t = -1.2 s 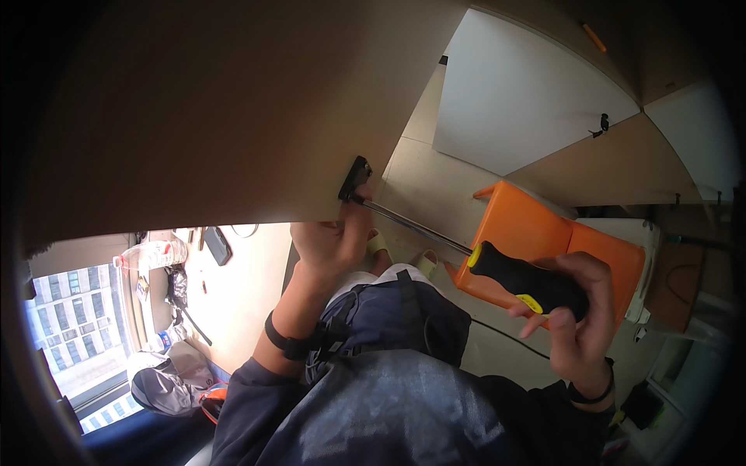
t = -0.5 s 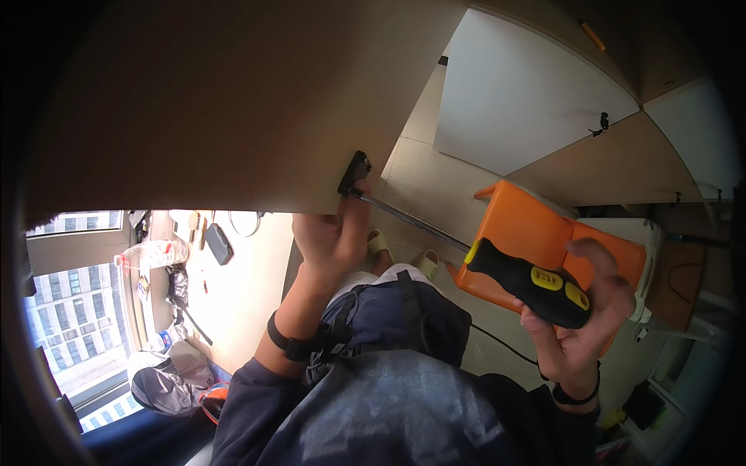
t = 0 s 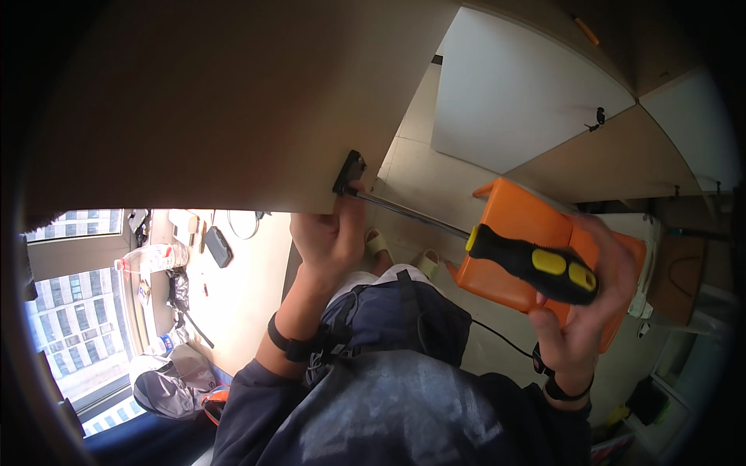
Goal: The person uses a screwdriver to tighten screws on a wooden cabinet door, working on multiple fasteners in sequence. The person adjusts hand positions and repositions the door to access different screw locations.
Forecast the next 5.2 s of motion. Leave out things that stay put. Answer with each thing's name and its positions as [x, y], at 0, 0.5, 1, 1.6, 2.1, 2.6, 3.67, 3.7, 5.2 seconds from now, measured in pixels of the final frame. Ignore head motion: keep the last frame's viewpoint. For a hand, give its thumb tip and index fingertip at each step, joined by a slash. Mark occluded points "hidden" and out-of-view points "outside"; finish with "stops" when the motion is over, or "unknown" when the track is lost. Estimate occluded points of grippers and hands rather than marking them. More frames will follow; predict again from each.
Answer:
black and yellow screwdriver: [492, 247] [490, 247] [489, 245] [517, 253] [507, 231] [507, 218] [501, 218] stops
left hand: [350, 193]/[348, 179] [346, 194]/[347, 180] [349, 193]/[344, 176] [355, 190]/[351, 179] [372, 174]/[361, 163] [365, 170]/[354, 160] [358, 166]/[348, 159] [357, 166]/[348, 160] [367, 177]/[358, 173]
right hand: [541, 307]/[604, 234] [530, 321]/[607, 271] [528, 316]/[616, 246] [577, 297]/[574, 257] [568, 267]/[565, 245] [539, 262]/[583, 218] [558, 267]/[612, 189] [561, 262]/[606, 188] [547, 241]/[552, 218]

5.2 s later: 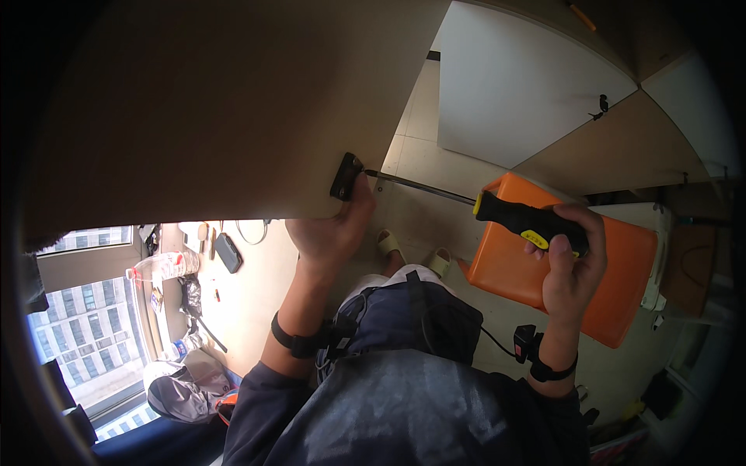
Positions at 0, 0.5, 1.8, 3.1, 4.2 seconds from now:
right hand: [551, 237]/[556, 213] [560, 244]/[567, 214] [559, 248]/[565, 220] [539, 264]/[572, 206] [542, 264]/[564, 206]

